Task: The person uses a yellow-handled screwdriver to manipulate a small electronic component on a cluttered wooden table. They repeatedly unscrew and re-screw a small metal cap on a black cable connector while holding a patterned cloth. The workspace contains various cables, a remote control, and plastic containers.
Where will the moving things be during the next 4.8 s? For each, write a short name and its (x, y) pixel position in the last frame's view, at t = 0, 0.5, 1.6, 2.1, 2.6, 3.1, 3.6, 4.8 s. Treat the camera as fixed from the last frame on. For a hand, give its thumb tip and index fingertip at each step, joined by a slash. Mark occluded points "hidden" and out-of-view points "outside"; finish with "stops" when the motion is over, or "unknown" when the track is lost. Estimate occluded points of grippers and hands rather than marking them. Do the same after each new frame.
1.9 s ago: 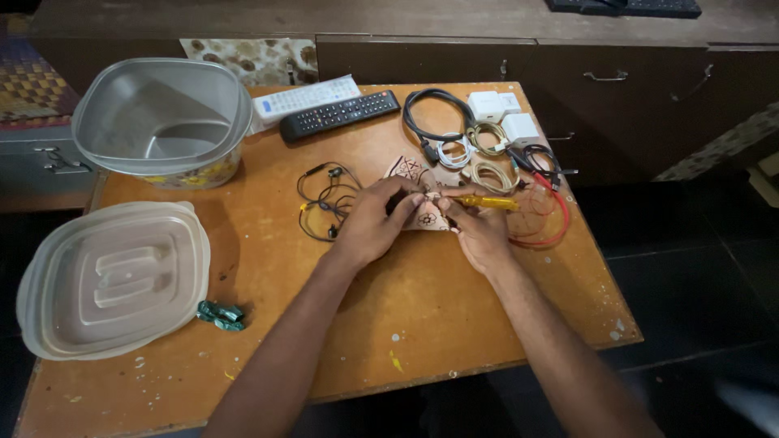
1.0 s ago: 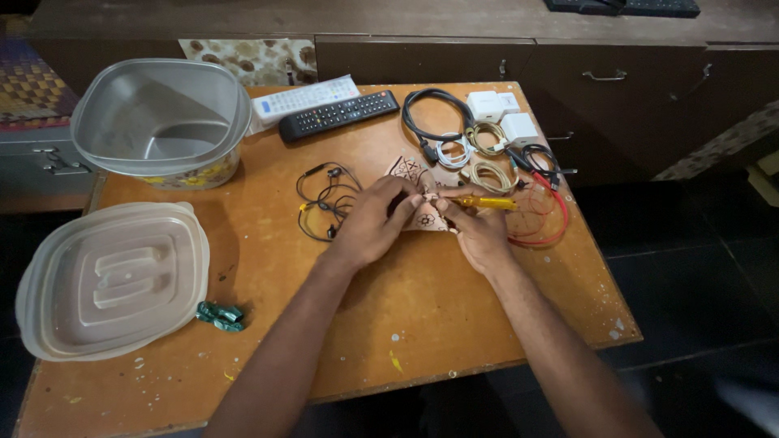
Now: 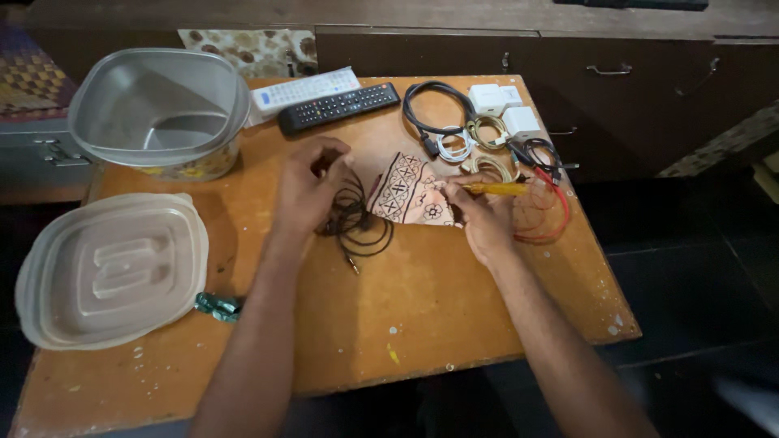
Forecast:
pink patterned cloth: (414, 195) (421, 190) (425, 196) (427, 196) (424, 195) (427, 195) stops
black earphones with metal plug: (363, 229) (361, 232) (358, 236) (369, 233) (373, 231) (376, 231) (378, 232) (387, 235)
small black and yellow earbud cap: hidden hidden hidden hidden (385, 179) (399, 183) (401, 183) (413, 190)
left hand: (350, 159)/(348, 152) (257, 157)/(262, 166) (315, 218)/(317, 208) (369, 212)/(372, 200) (379, 185)/(382, 174) (394, 186)/(404, 176) (395, 186)/(403, 175) (404, 201)/(413, 188)
right hand: (451, 189)/(456, 184) (464, 180)/(469, 172) (471, 188)/(476, 179) (469, 194)/(476, 185) (459, 193)/(467, 185) (457, 195)/(463, 188) stops

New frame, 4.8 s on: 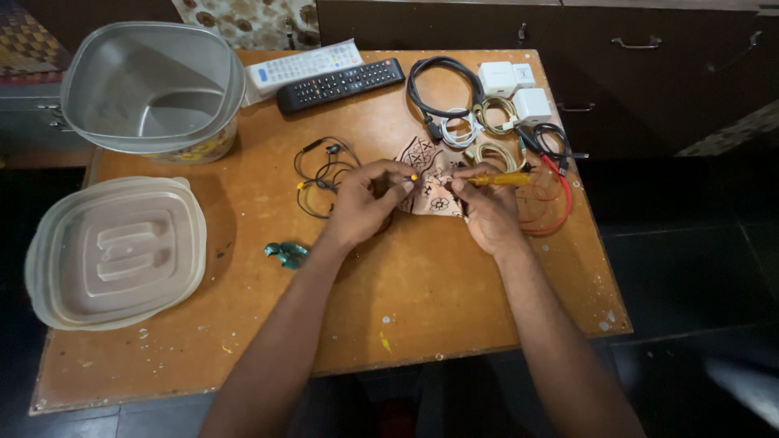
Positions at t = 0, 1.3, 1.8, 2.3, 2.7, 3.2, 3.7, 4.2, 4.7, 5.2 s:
yellow-handled screwdriver: (498, 179) (484, 191) (488, 190) (488, 190) (490, 191) (496, 187) (504, 170) (515, 166) (466, 216) (463, 218)
pink patterned cloth: (432, 183) (429, 182) (429, 179) (432, 180) (431, 180) (433, 179) (435, 181) (432, 185) (426, 197) (426, 197)
black earphones with metal plug: (386, 221) (405, 202) (405, 196) (405, 197) (402, 197) (401, 192) (383, 221) (380, 219) (410, 192) (411, 193)
left hand: (404, 188)/(414, 175) (413, 194)/(418, 186) (421, 197)/(426, 178) (421, 195)/(423, 188) (421, 188)/(424, 187) (413, 193)/(418, 184) (407, 174)/(418, 161) (407, 174)/(417, 161) (414, 187)/(421, 172) (417, 196)/(421, 185)
right hand: (457, 186)/(463, 178) (445, 195)/(448, 185) (445, 193)/(447, 184) (443, 194)/(445, 185) (446, 194)/(449, 185) (452, 189)/(456, 180) (466, 178)/(470, 172) (487, 169)/(482, 166) (435, 191)/(436, 179) (430, 191)/(435, 183)

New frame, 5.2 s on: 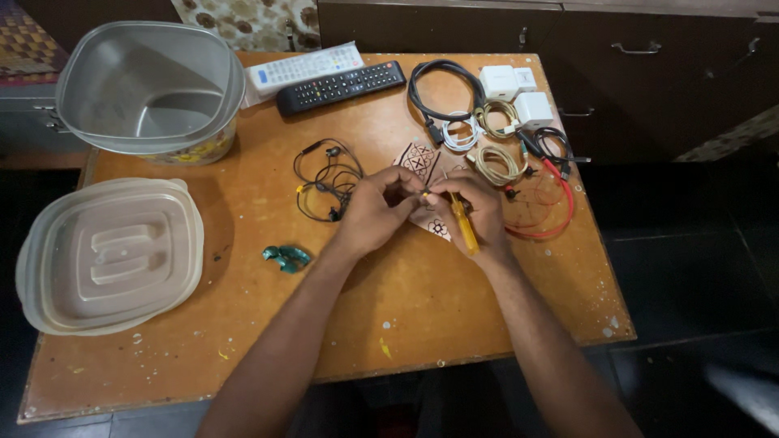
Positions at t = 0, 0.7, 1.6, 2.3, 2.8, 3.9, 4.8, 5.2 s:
yellow-handled screwdriver: (464, 224) (469, 222) (469, 223) (468, 225) (475, 222) (459, 241) (478, 259) (486, 267)
pink patterned cloth: (428, 198) (428, 198) (428, 198) (428, 198) (428, 198) (428, 198) (413, 204) (422, 183)
black earphones with metal plug: (411, 198) (413, 197) (413, 196) (412, 196) (415, 195) (359, 223) (359, 226) (359, 217)
left hand: (418, 201)/(421, 189) (414, 194)/(428, 182) (422, 197)/(427, 181) (423, 198)/(428, 174) (419, 192)/(427, 167) (352, 201)/(352, 188) (367, 242)/(371, 226) (362, 235)/(365, 223)
right hand: (430, 196)/(436, 189) (438, 192)/(443, 185) (435, 195)/(438, 186) (434, 197)/(435, 189) (438, 198)/(437, 184) (481, 243)/(458, 200) (433, 248)/(438, 208) (444, 199)/(441, 187)

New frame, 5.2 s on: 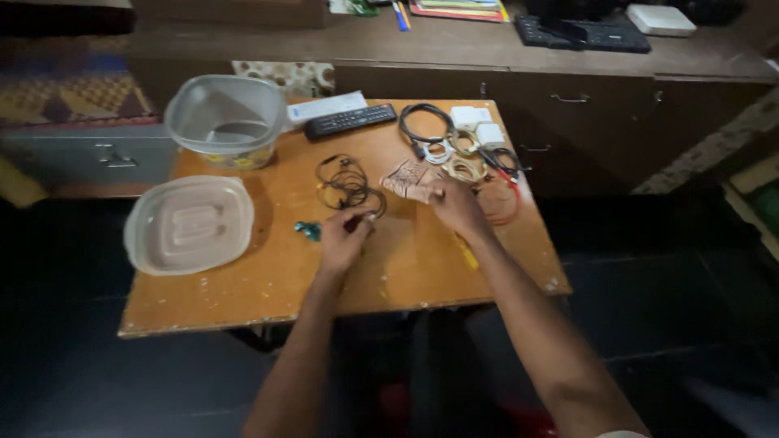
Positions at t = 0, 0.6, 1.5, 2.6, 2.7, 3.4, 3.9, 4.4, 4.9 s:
pink patterned cloth: (413, 181) (440, 181) (443, 183) (443, 183) (441, 190) (434, 181) (389, 178) (389, 180) (388, 174)
small black and yellow earbud cap: hidden hidden (401, 199) (387, 211) stops
left hand: (369, 219)/(370, 211) (369, 217)/(370, 212) (343, 206)/(341, 193) (340, 189)/(339, 178) (351, 191)/(354, 179) (359, 190)/(366, 180) (363, 189)/(370, 179) (374, 182)/(376, 172) (378, 178)/(380, 170)
right hand: (430, 195)/(427, 186) (429, 215)/(429, 202) (403, 204)/(403, 195) (447, 190)/(446, 173) (454, 190)/(462, 170) (445, 177)/(454, 169) (386, 179)/(387, 167) (387, 172)/(386, 164) (387, 165)/(387, 162)

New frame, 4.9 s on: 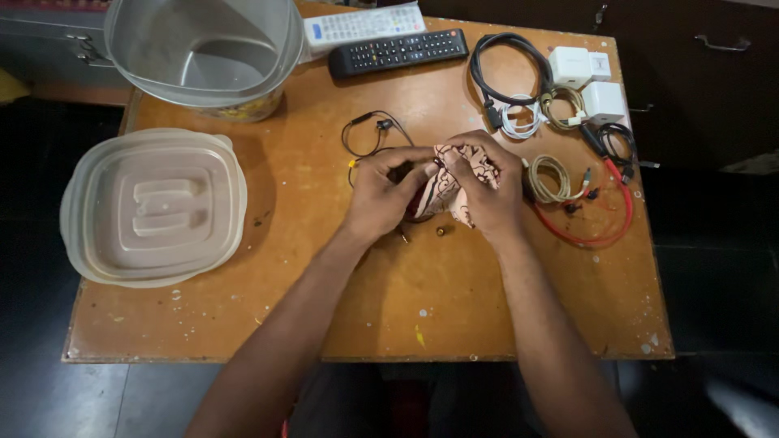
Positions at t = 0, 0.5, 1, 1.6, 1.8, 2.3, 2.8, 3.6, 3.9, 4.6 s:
pink patterned cloth: (453, 180) (458, 177) (453, 174) (455, 176) (465, 168) (466, 176) (471, 187) stops
left hand: (430, 168)/(434, 155) (425, 154)/(434, 142) (431, 162)/(439, 147) (428, 160)/(438, 146) (429, 159)/(436, 144) (434, 163)/(438, 143) (437, 157)/(452, 143) (445, 166)/(453, 151) (446, 168)/(453, 156) (437, 158)/(445, 145)
right hand: (449, 156)/(449, 149) (463, 155)/(462, 142) (453, 164)/(448, 149) (454, 161)/(451, 148) (462, 151)/(463, 138) (456, 163)/(457, 151) (473, 160)/(472, 155) (464, 168)/(471, 160) (468, 164)/(473, 156) (460, 166)/(466, 155)

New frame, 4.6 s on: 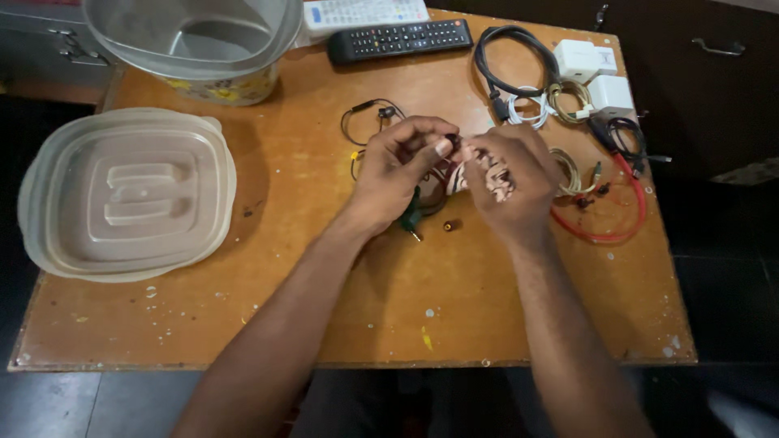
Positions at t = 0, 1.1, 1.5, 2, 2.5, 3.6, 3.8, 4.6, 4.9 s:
right hand: (469, 152)/(477, 138) (468, 151)/(475, 134) (463, 151)/(472, 135) (469, 152)/(474, 135) (481, 140)/(483, 130) (473, 145)/(475, 132) stops

